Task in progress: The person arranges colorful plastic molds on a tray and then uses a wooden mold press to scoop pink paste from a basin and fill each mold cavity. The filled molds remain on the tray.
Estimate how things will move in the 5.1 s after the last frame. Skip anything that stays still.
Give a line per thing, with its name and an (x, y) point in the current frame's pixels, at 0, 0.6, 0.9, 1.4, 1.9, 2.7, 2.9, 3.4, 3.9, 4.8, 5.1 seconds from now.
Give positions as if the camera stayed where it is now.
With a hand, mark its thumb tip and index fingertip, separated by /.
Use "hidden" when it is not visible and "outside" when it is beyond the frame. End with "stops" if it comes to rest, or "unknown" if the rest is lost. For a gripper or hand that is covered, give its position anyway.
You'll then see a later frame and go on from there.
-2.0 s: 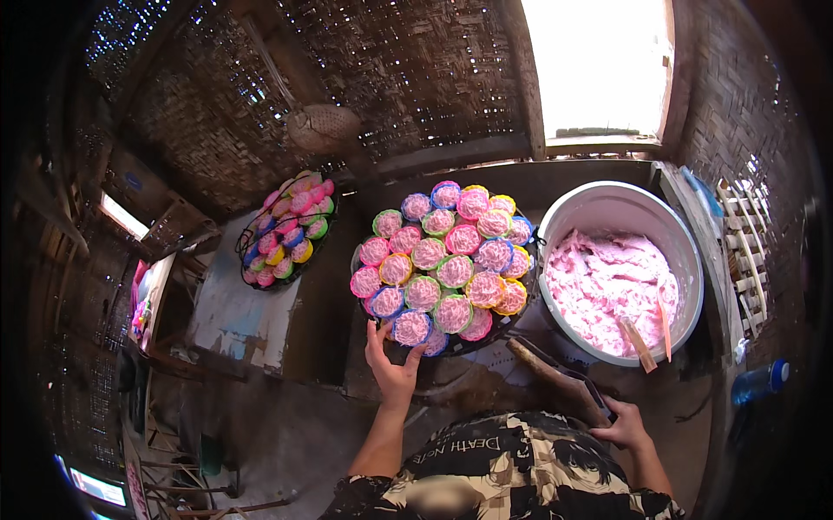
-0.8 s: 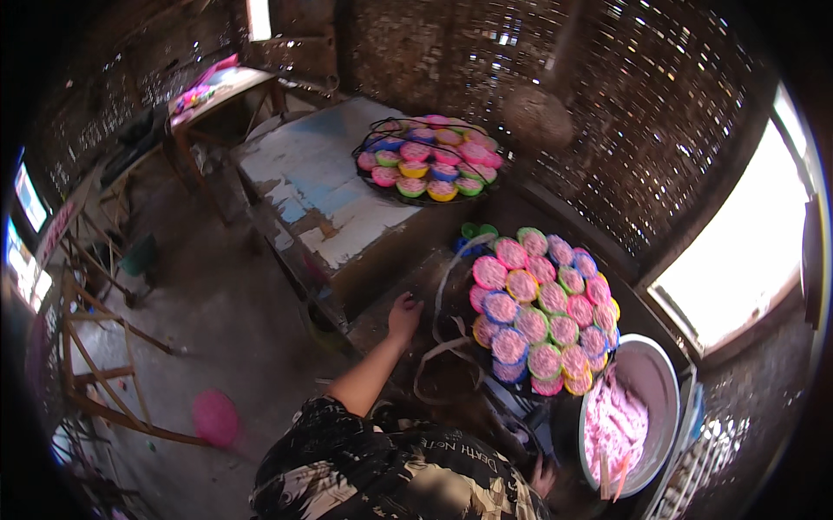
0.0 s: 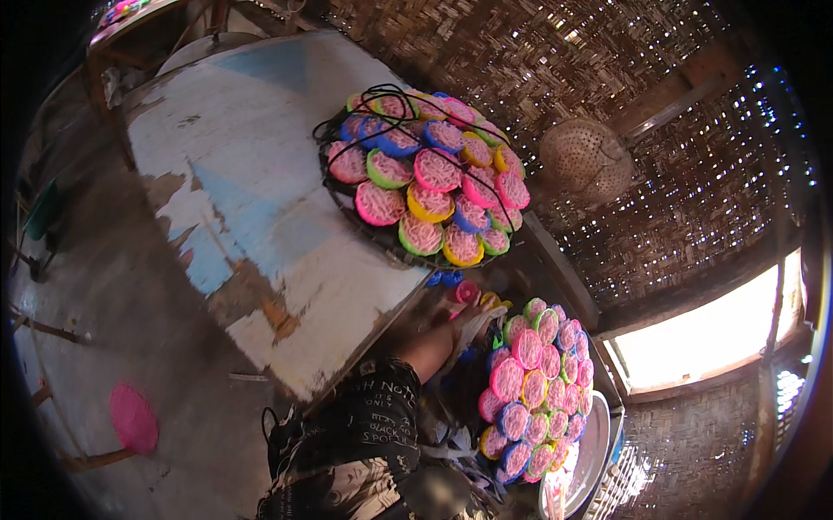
green plastic mold: hidden hidden hidden hidden hidden hidden hidden hidden (440, 345) (552, 432) (556, 436)
left hand: (489, 343)/(509, 318) (465, 336)/(463, 337) (505, 329)/(504, 326) (500, 331)/(502, 323) (506, 312)/(511, 308) (465, 331)/(460, 316) (461, 295)/(461, 282) (412, 315)/(422, 309) (431, 354)/(452, 319) (503, 465)/(534, 427) (409, 413)/(410, 387)
right hand: (507, 438)/(511, 418) (506, 461)/(511, 442) (503, 471)/(509, 453) (502, 474)/(509, 457) (500, 474)/(506, 458) (499, 481)/(505, 466) (500, 482)/(507, 466) (494, 490)/(501, 475) outside/(480, 510) (561, 427)/(562, 421) (568, 427)/(575, 417)

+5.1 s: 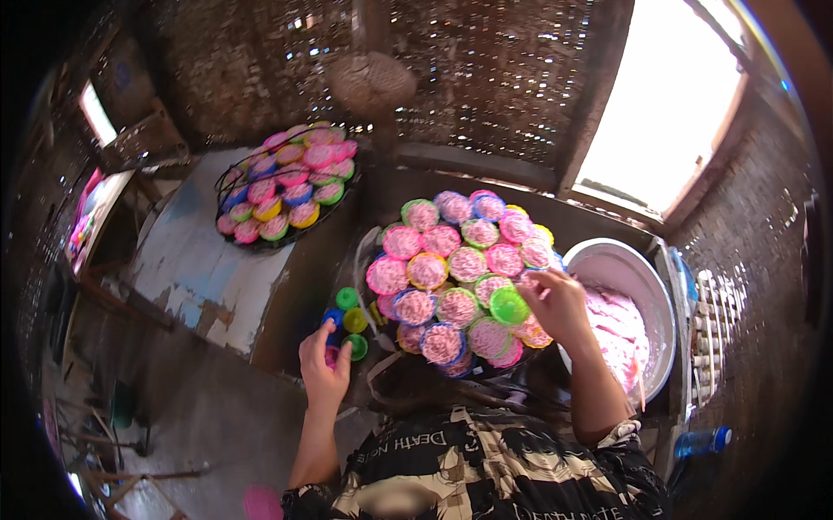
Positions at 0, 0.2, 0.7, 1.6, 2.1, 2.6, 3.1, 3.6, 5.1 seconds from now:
pink plastic mold: (335, 376) (337, 376) (342, 375) (472, 320) stops
pink plastic mold: (332, 356) (332, 356) (332, 356) (332, 356) (332, 356) (332, 350) (333, 344) (334, 338) (364, 275)
green plastic mold: (354, 347) (354, 347) (354, 347) (354, 347) (354, 347) (354, 347) (354, 347) (354, 347) (370, 342)
left hand: (349, 347)/(330, 325) (343, 375)/(318, 351) (357, 381)/(331, 352) (483, 345)/(493, 271) (485, 352)/(487, 277) (351, 307)/(337, 287) (349, 359)/(327, 332) (351, 339)/(312, 317) (371, 356)/(360, 325)
right hand: (522, 291)/(531, 276) (520, 310)/(527, 276) (505, 322)/(508, 277) (558, 341)/(580, 298) (542, 338)/(557, 299) (567, 343)/(584, 306) (555, 337)/(566, 302) (562, 340)/(572, 308) (565, 356)/(571, 324)

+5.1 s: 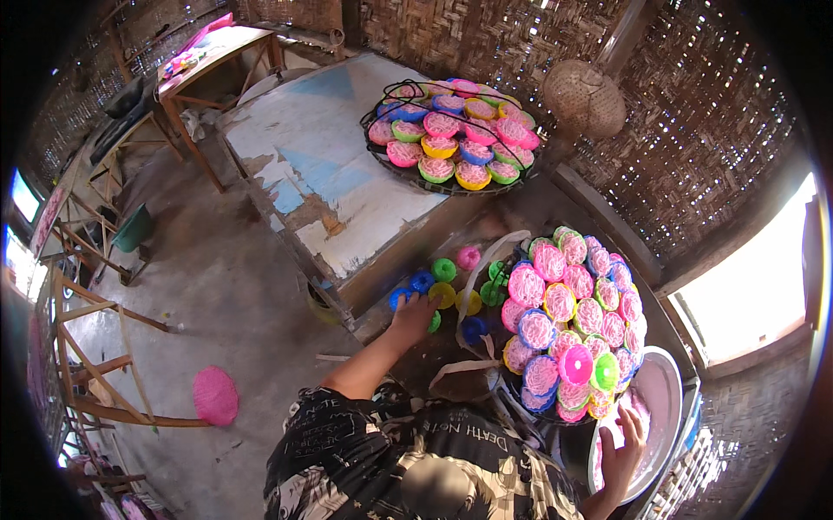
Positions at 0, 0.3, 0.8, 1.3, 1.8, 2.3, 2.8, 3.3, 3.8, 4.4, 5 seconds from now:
green plastic mold: (432, 320) (446, 295) (462, 285) hidden hidden hidden (477, 272) (540, 311) (550, 312) (551, 316) (565, 323)
yellow plastic mold: (442, 295) hidden hidden hidden hidden hidden (494, 282) (503, 288) (512, 294) (535, 280) (558, 266)
left hand: (429, 334)/(436, 300) (446, 312)/(448, 275) (459, 301)/(468, 265) (483, 314)/(492, 289) (507, 318)/(512, 285) (505, 298)/(502, 263) (483, 303)/(488, 218) (527, 340)/(544, 248) (509, 329)/(513, 232) unknown
right hand: (602, 434)/(622, 411) (605, 438)/(626, 414) (605, 444)/(623, 421) (603, 445)/(619, 421) (604, 442)/(620, 417) (597, 446)/(618, 423) (587, 350)/(599, 319) (565, 295)/(563, 286) (569, 299)/(567, 299) (566, 306)/(565, 304) (573, 264)/(573, 254)

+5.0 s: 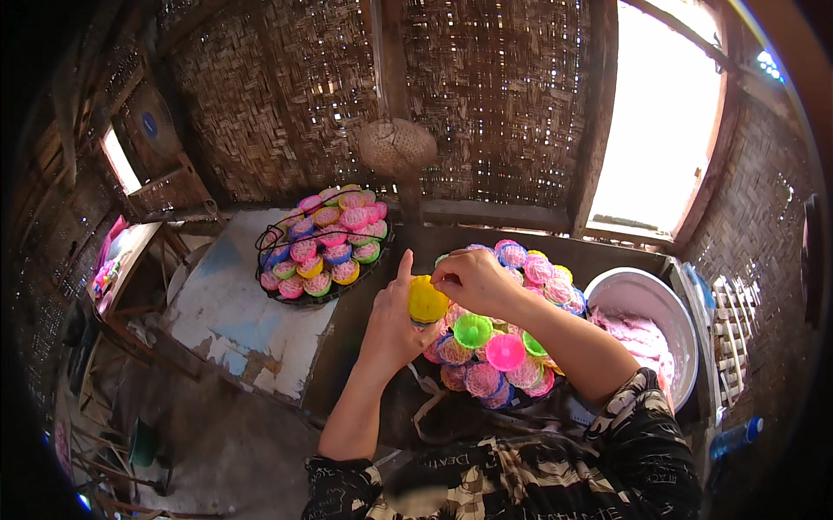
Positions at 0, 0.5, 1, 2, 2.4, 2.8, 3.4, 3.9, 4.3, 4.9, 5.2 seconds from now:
yellow plastic mold: (426, 299) (453, 301) stops
yellow plastic mold: hidden (408, 313) (452, 255) (497, 258) (529, 251) (530, 261) stops
left hand: (436, 327)/(405, 258) (421, 336)/(385, 271) (461, 282)/(428, 214) (460, 277)/(449, 233) (445, 273)/(428, 235) (394, 299)/(379, 275) (398, 400)/(379, 376) (405, 377)/(390, 350) (412, 367)/(394, 342) (408, 341)/(388, 320) (414, 347)/(400, 322)
right hand: (440, 287)/(438, 280) (468, 289)/(462, 281) (465, 255)/(458, 251) (503, 257)/(502, 254) (534, 250)/(534, 250) (538, 250)/(541, 244) (598, 291)/(600, 280) (621, 300)/(623, 288) (621, 305)/(625, 294) (624, 303)/(626, 293) (629, 314)/(634, 300)

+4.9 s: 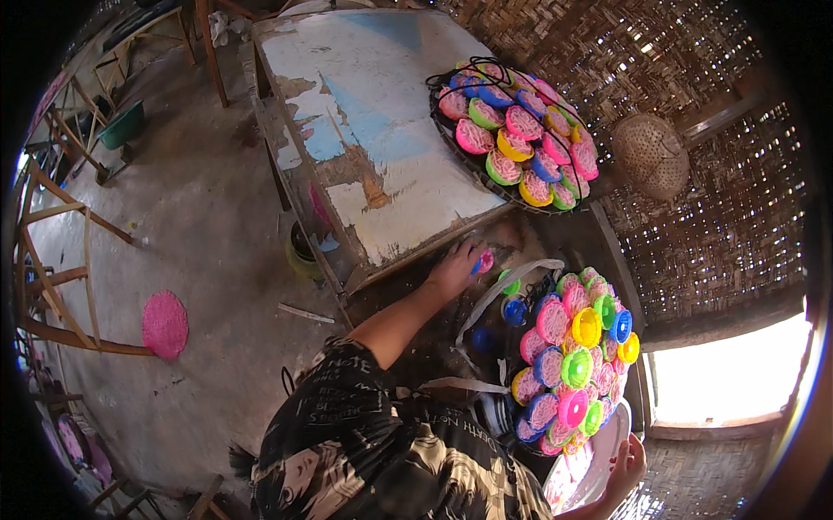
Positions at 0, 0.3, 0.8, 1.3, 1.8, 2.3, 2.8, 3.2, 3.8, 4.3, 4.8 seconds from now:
blue plastic mold: hidden hidden hidden (509, 251) (609, 320) (607, 357) (603, 385) (600, 403) hidden hidden hidden
blue plastic mold: hidden hidden hidden (517, 258) (617, 322) (623, 372) (636, 378) stops
green plastic mold: hidden hidden hidden (527, 268) (621, 336) (626, 373) (636, 397) (615, 407) (598, 379) stops
green plastic mold: (509, 282) (509, 282) hidden hidden hidden hidden hidden hidden hidden (490, 250) (608, 329)
left hand: (472, 277)/(480, 244) (466, 282)/(480, 252) (539, 268)/(549, 265) (513, 258)/(526, 235) (582, 304)/(582, 269) (497, 251)/(495, 239) (491, 261)/(496, 248) (496, 265)/(503, 249) (512, 274)/(520, 257) (486, 269)/(511, 219) (614, 362)/(657, 301)
right hand: (627, 443)/(631, 437) (622, 453)/(630, 447) (616, 466)/(623, 460) (577, 401)/(617, 361) (597, 346)/(631, 304) (606, 383)/(630, 358) (613, 406)/(638, 381) (589, 417)/(617, 391) (571, 391)/(603, 361) (589, 380)/(613, 356) (619, 337)/(616, 332)

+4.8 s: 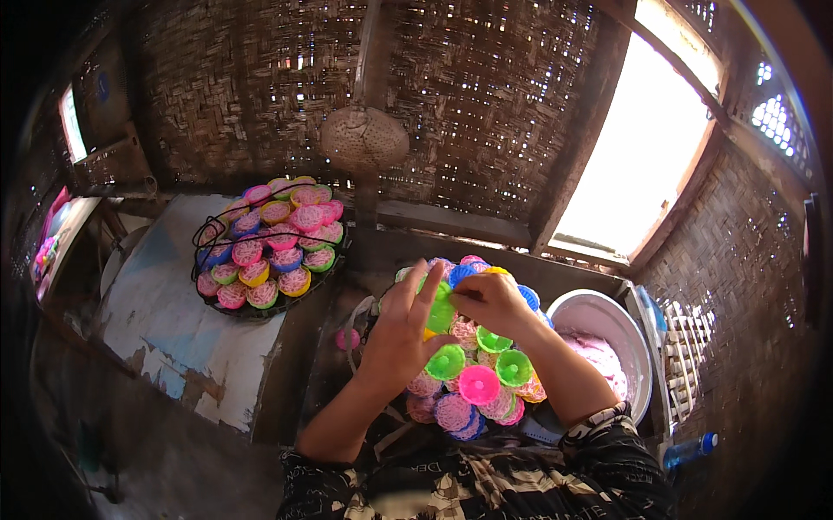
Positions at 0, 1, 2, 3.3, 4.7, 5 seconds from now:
green plastic mold: (439, 308) (459, 322) (459, 322) (451, 311) (458, 322) (458, 322)
blue plastic mold: hidden hidden (312, 390) (477, 296) stops
left hand: (456, 333)/(427, 261) (397, 351)/(399, 350) (287, 383)/(313, 368) (469, 349)/(474, 343) (429, 343)/(434, 332) (425, 346)/(429, 335)
right hand: (457, 300)/(456, 297) (487, 298)/(490, 290) (483, 337)/(482, 324) (488, 284)/(490, 283) (499, 282)/(497, 268) (500, 283)/(496, 275)

